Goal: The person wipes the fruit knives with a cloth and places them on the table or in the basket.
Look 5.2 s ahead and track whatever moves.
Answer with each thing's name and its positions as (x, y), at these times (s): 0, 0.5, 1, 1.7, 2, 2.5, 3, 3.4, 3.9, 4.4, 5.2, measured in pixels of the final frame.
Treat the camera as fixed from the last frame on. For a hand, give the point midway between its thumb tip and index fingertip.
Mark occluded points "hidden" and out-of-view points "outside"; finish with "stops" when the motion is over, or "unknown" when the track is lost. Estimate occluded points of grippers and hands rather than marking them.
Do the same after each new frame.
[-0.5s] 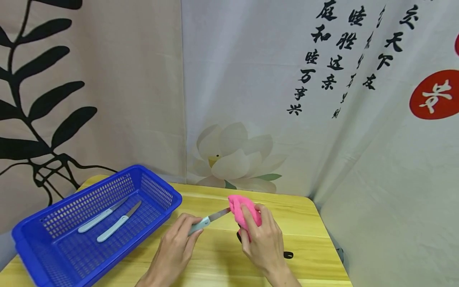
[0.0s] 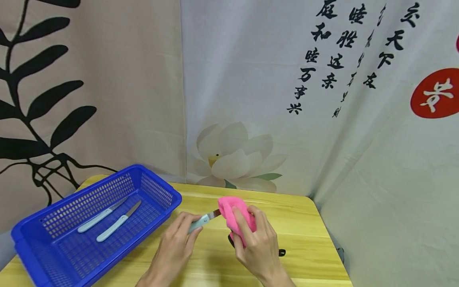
pink cloth: (235, 214) (220, 220) (229, 215) (244, 208) (230, 213) (223, 217) (228, 215) (235, 212) (235, 214) (219, 224) (229, 219)
right hand: (231, 219) (217, 224) (225, 218) (237, 213) (225, 218) (218, 221) (223, 219) (230, 217) (230, 219) (215, 230) (226, 224)

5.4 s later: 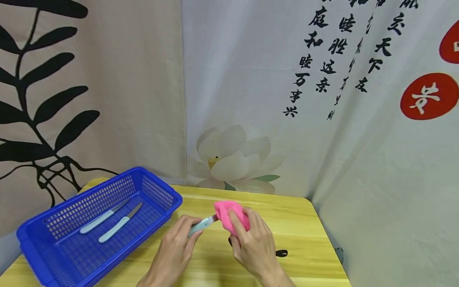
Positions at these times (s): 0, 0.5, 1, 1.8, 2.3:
fruit knife with light blue handle: (205, 223) (196, 224) (154, 209) (133, 198) (130, 239)
pink cloth: (232, 217) (239, 214) (245, 216) (254, 219) (258, 222)
left hand: (198, 226) (187, 227) (147, 213) (126, 201) (144, 198)
right hand: (228, 221) (235, 219) (240, 221) (248, 225) (253, 227)

